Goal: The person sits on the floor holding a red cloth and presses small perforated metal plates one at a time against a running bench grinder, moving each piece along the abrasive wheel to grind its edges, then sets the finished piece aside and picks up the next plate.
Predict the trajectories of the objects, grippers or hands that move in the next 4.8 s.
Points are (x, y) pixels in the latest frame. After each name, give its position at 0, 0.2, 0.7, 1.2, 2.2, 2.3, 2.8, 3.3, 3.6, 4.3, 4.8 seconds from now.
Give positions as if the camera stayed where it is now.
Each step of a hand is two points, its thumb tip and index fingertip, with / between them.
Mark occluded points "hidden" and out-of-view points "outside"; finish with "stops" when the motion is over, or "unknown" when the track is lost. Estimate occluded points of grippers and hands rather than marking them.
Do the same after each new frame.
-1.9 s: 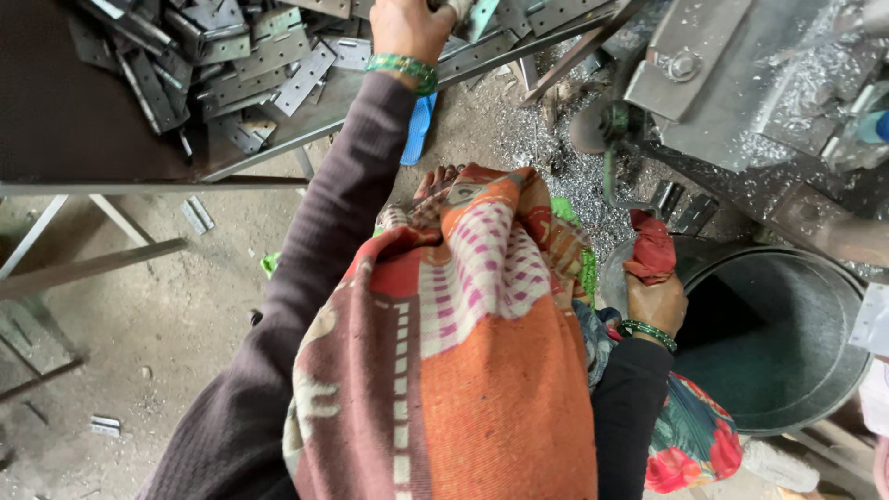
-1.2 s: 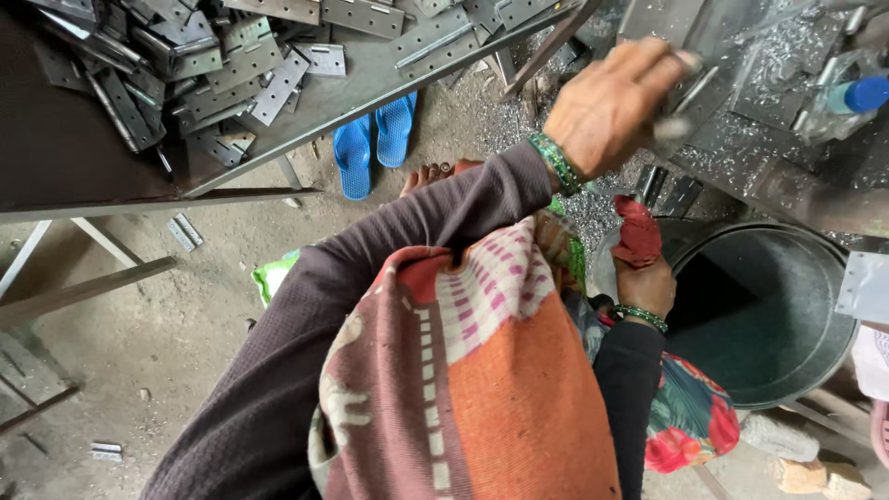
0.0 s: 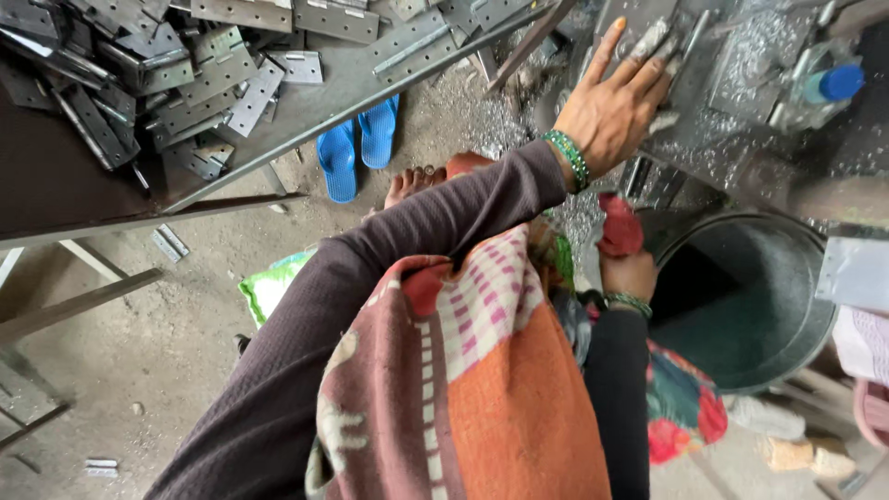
perforated metal hinge plate: (686, 53) (690, 46) (698, 30) (699, 25) hidden hidden hidden (700, 32) (662, 117) (667, 70) (676, 63)
left hand: (652, 115)/(665, 67) (653, 101)/(672, 57) (659, 89)/(689, 41) (658, 88)/(680, 44) unknown
right hand: (612, 243)/(628, 250) (612, 248)/(628, 254) (617, 242)/(633, 256) (609, 242)/(625, 244) (606, 250)/(619, 263) (607, 249)/(620, 263) (608, 248)/(627, 258) (615, 257)/(641, 253) (609, 245)/(634, 246) (592, 243)/(618, 251) (611, 248)/(627, 258)

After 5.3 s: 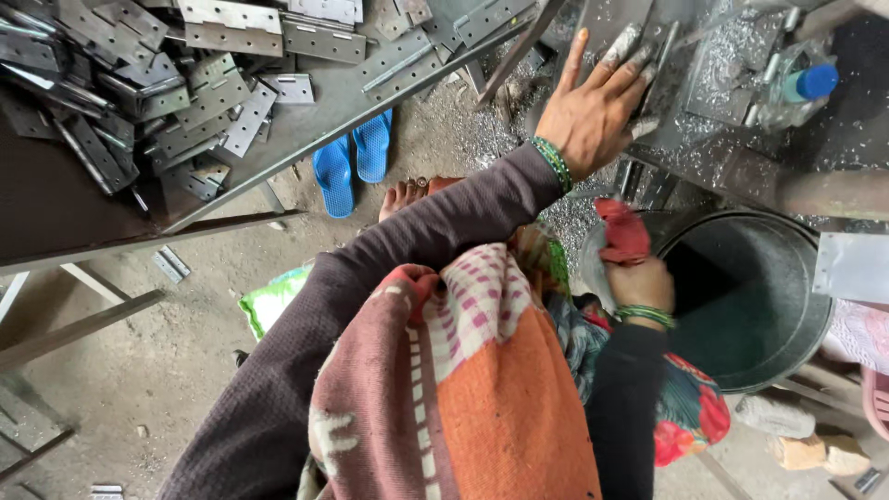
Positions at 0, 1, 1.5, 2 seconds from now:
red cloth-wrapped lever handle: (624, 232) (627, 231) (611, 233) (592, 236)
perforated metal hinge plate: (663, 67) (670, 36) (662, 40) hidden
left hand: (638, 123)/(648, 67) (640, 82)/(658, 39) (632, 72)/(652, 33) unknown
right hand: (601, 253)/(616, 255) (598, 252)/(617, 254) (598, 251)/(613, 259) (583, 250)/(599, 260)

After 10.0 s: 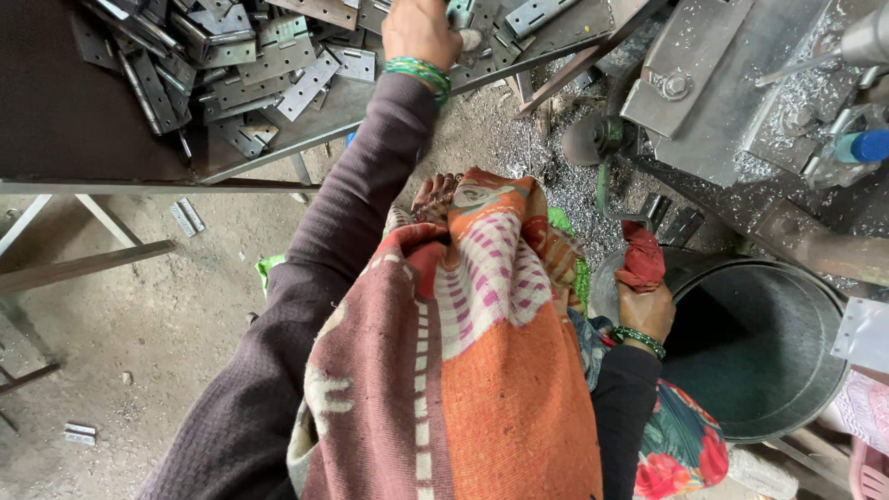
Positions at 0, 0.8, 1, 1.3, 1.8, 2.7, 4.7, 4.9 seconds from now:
red cloth-wrapped lever handle: (640, 257) (641, 258) (640, 260) (639, 260) (662, 270) (636, 260) (670, 270) (666, 270)
perforated metal hinge plate: (494, 17) (552, 25) (737, 70) (725, 111) (724, 107) (739, 80) (760, 80) (748, 145)
right hand: (619, 273)/(641, 273) (619, 275)/(641, 274) (619, 275)/(640, 277) (613, 275)/(637, 277) (631, 292)/(648, 292) (622, 271)/(634, 282) (644, 297)/(667, 291) (642, 291)/(666, 289)

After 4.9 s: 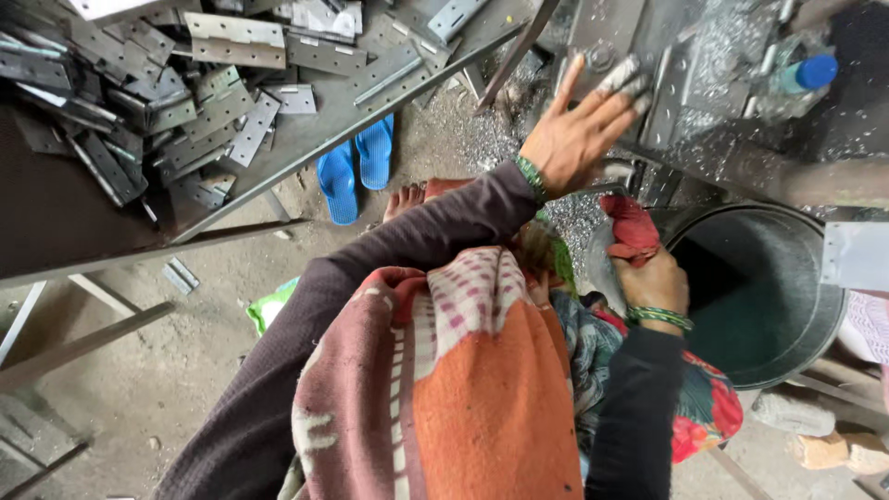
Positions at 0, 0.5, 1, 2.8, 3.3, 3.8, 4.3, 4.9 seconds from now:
red cloth-wrapped lever handle: (631, 229) (611, 228) (632, 231) (627, 230) (619, 233) (607, 232) (611, 224) (615, 223)
perforated metal hinge plate: (664, 97) (682, 86) (647, 63) (643, 57) (651, 52) (651, 51) hidden hidden
left hand: (623, 150)/(645, 92) (668, 126)/(678, 64) (640, 121)/(638, 65) (620, 88)/(637, 44) (625, 72)/(645, 28) (636, 68)/(653, 26) (643, 83)/(645, 31) (390, 81)/(378, 32)
right hand: (611, 254)/(635, 247) (587, 239)/(614, 249) (609, 257)/(627, 254) (600, 257)/(620, 262) (599, 252)/(617, 262) (598, 249)/(614, 257) (600, 246)/(619, 244) (597, 246)/(620, 241)

